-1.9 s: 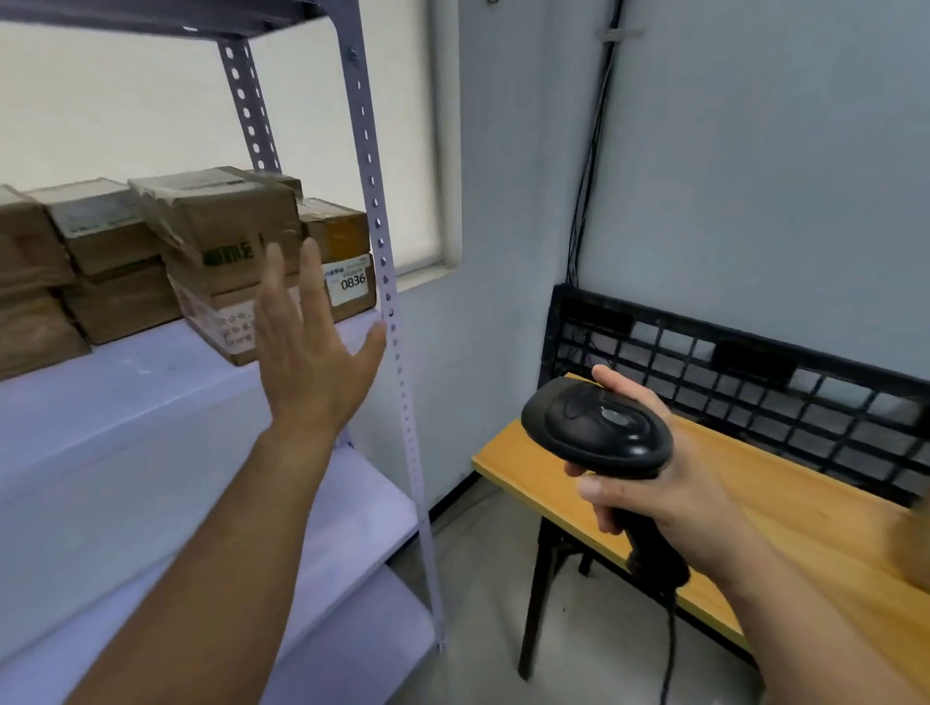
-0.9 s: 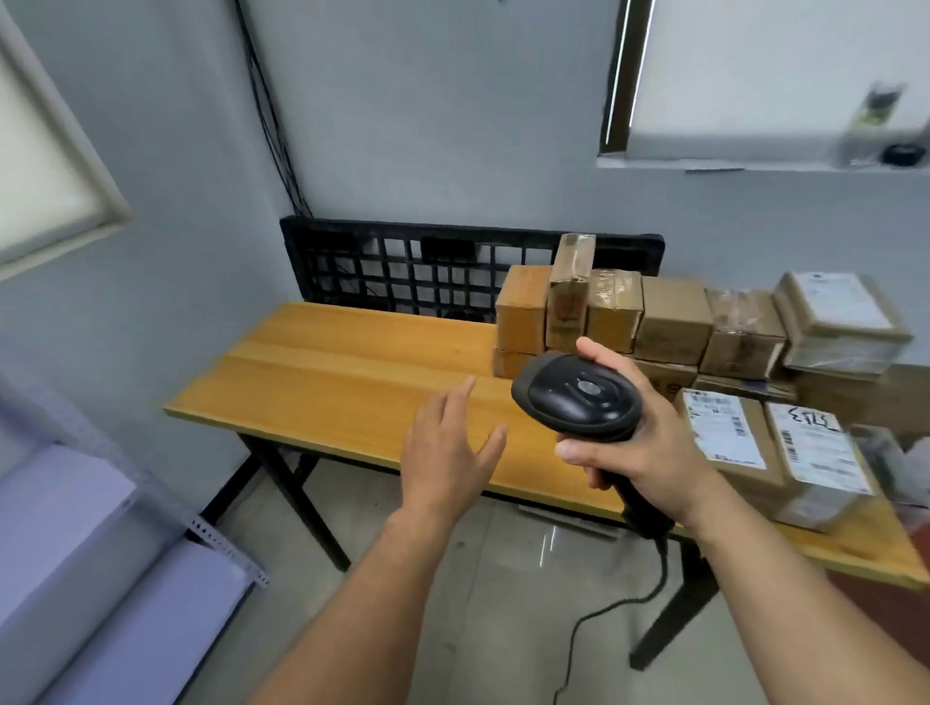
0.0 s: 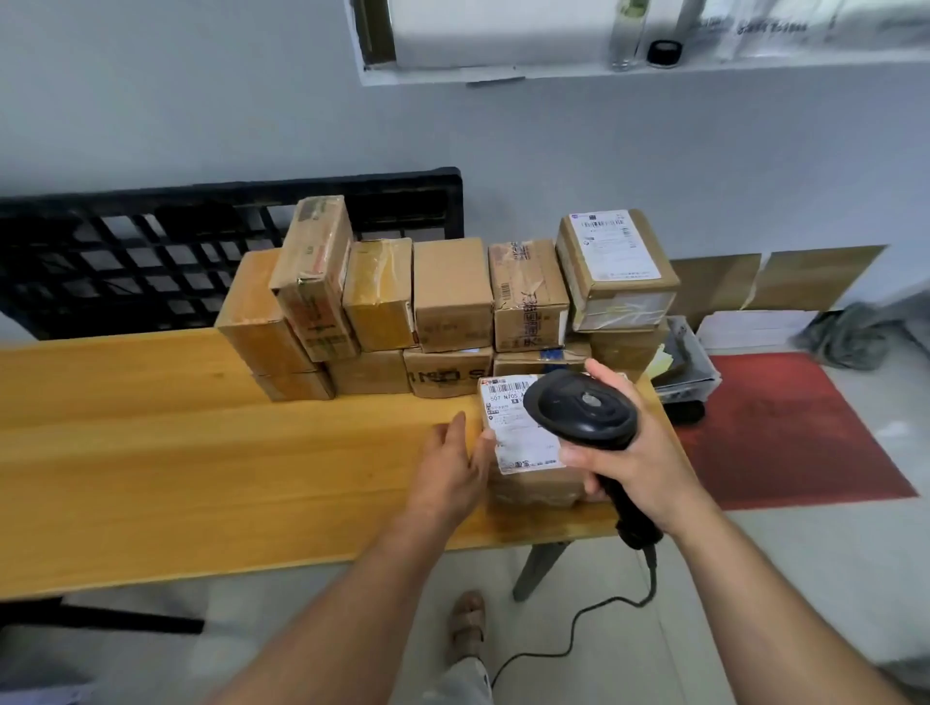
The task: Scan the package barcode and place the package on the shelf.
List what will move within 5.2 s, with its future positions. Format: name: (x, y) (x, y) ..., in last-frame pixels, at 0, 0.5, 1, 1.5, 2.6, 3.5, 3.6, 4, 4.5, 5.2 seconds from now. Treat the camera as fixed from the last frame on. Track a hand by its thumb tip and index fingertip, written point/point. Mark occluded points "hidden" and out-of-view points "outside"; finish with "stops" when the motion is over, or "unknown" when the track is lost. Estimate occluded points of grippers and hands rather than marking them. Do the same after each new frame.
black barcode scanner: (591, 429) (592, 419) (582, 420) (571, 493) hidden hidden hidden hidden hidden hidden
brown cardboard box with white shipping label: (526, 440) (528, 422) (484, 418) (360, 385) outside outside outside hidden hidden hidden
left hand: (491, 424)/(460, 401) (514, 414)/(487, 397) (480, 470)/(428, 377) (371, 456)/(279, 340) outside outside outside unknown
right hand: (557, 462)/(579, 362) (556, 445)/(581, 364) (548, 454)/(564, 353) (529, 582)/(540, 336) unknown

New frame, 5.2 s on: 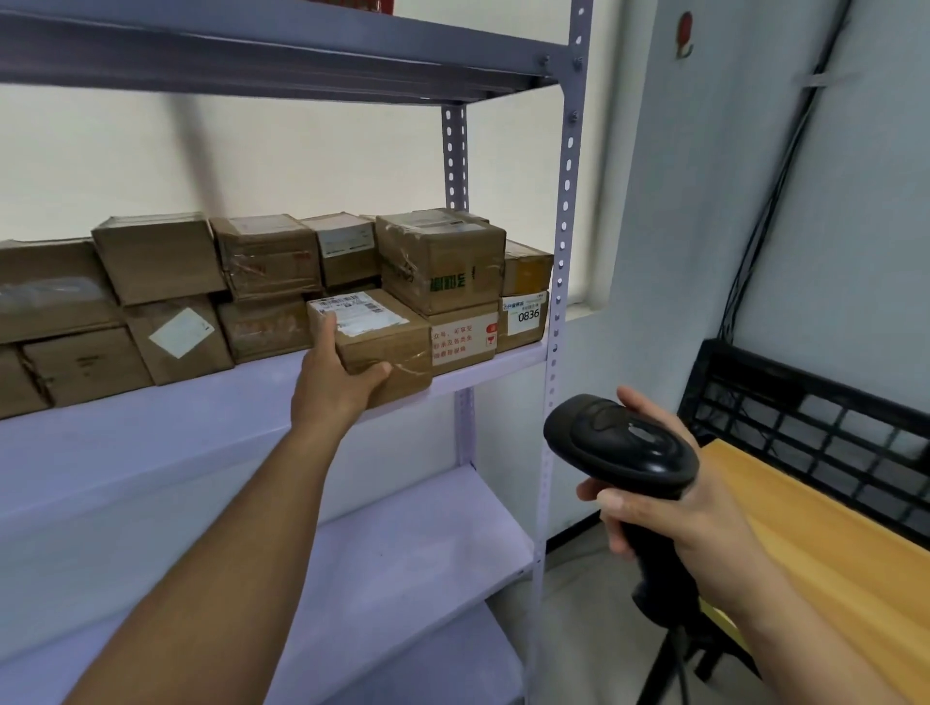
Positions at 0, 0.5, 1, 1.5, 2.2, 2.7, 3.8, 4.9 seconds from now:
black barcode scanner: (631, 471) (680, 539) outside hidden hidden hidden hidden hidden
left hand: (388, 362)/(329, 310) (421, 414)/(333, 363) (818, 701)/(757, 598) outside unknown
right hand: (596, 512)/(610, 391) (642, 579)/(661, 451) outside unknown

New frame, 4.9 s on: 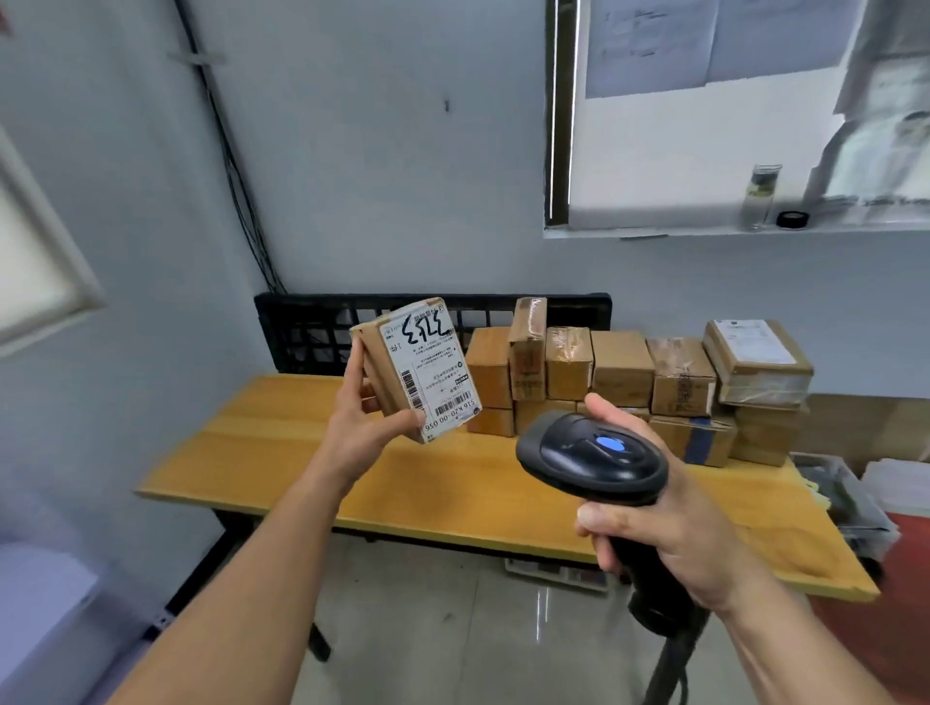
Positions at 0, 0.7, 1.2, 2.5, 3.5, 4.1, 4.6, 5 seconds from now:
black barcode scanner: (604, 483) (53, 456) outside outside (276, 421) (506, 388) (573, 351) (582, 328)
cardboard box marked 3713: (417, 371) outside outside outside outside stops
left hand: (429, 420)/(363, 334) outside outside outside (171, 441)/(122, 420) (419, 396)/(383, 363) (489, 346)/(461, 322) (500, 343)/(492, 331)
right hand: (577, 530)/(585, 395) outside/(71, 363) outside outside (233, 461)/(269, 343) (466, 415)/(499, 326) (545, 371)/(576, 302) (554, 341)/(589, 291)

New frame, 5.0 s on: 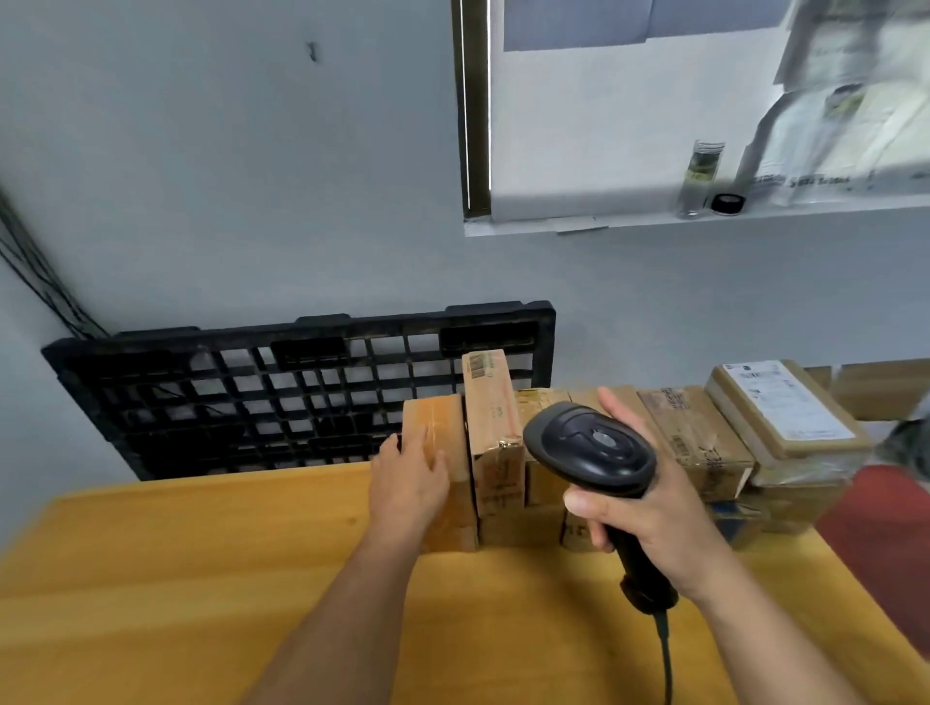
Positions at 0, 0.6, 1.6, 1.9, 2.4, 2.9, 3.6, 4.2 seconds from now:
black barcode scanner: (602, 472) (601, 465) outside outside outside hidden hidden hidden
cardboard box with orange tape: (437, 454) (424, 456) (221, 660) outside outside hidden hidden hidden
left hand: (438, 444)/(419, 418) (447, 447)/(393, 424) outside/(110, 640) outside outside unknown
right hand: (564, 511)/(591, 388) (563, 499)/(594, 383) outside/(440, 631) outside unknown

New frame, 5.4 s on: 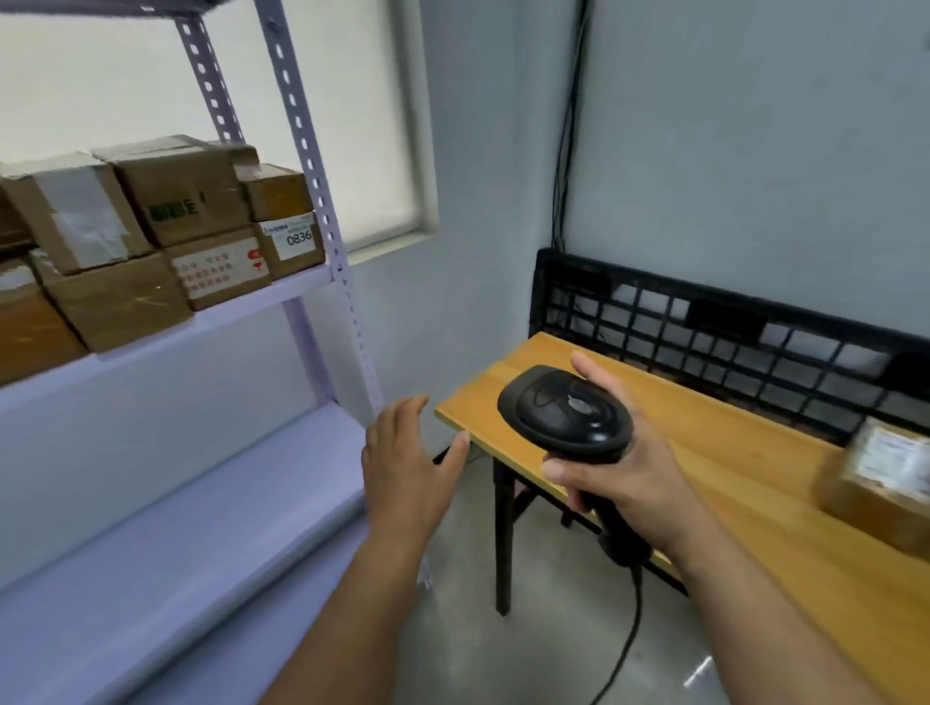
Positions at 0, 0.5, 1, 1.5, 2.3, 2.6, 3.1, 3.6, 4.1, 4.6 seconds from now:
black barcode scanner: (577, 436) outside outside outside outside outside outside outside (750, 529) (559, 531)
flat cardboard box with red print: outside outside outside outside (912, 437) (834, 377) (724, 394) (641, 380) (550, 376) (464, 387)
left hand: (463, 432)/(422, 397) (735, 461)/(682, 410) (876, 451)/(826, 408) outside outside/(890, 363) (862, 420)/(806, 338) (752, 370)/(756, 335) (660, 350)/(670, 319) (523, 350)/(534, 318) (396, 366)/(406, 333)
right hand: (538, 478)/(566, 358) (883, 525)/(915, 402) outside outside outside outside outside outside/(908, 433) (697, 566)/(733, 434) (507, 584)/(563, 435)

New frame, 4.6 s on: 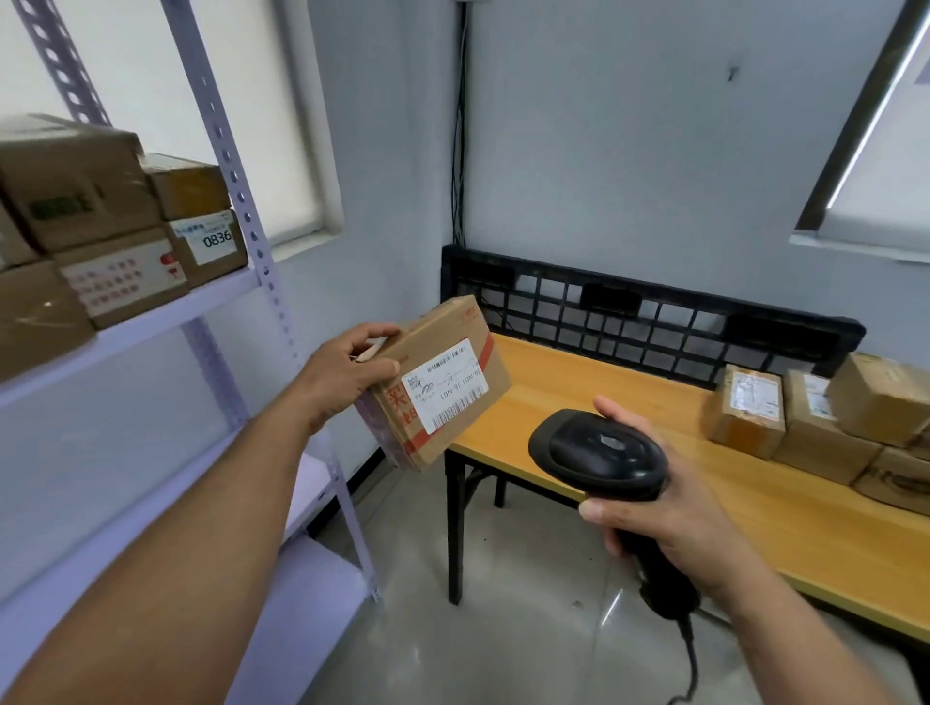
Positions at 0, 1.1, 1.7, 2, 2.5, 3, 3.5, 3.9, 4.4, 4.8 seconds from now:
black barcode scanner: (612, 480) (406, 501) outside outside outside (189, 547) (571, 495) (778, 484) (876, 441) (858, 411)
flat cardboard box with red print: (434, 381) (196, 407) outside outside outside outside outside hidden hidden hidden
left hand: (396, 362)/(404, 328) (168, 566)/(58, 491) outside outside outside outside (454, 489)/(398, 445) (645, 472)/(602, 421) (753, 422)/(720, 380) (757, 401)/(730, 366)
right hand: (586, 532)/(589, 401) (377, 575)/(364, 391) outside outside outside (142, 625)/(168, 442) (540, 544)/(552, 408) (737, 518)/(763, 408) (837, 455)/(871, 388) (823, 418)/(860, 369)

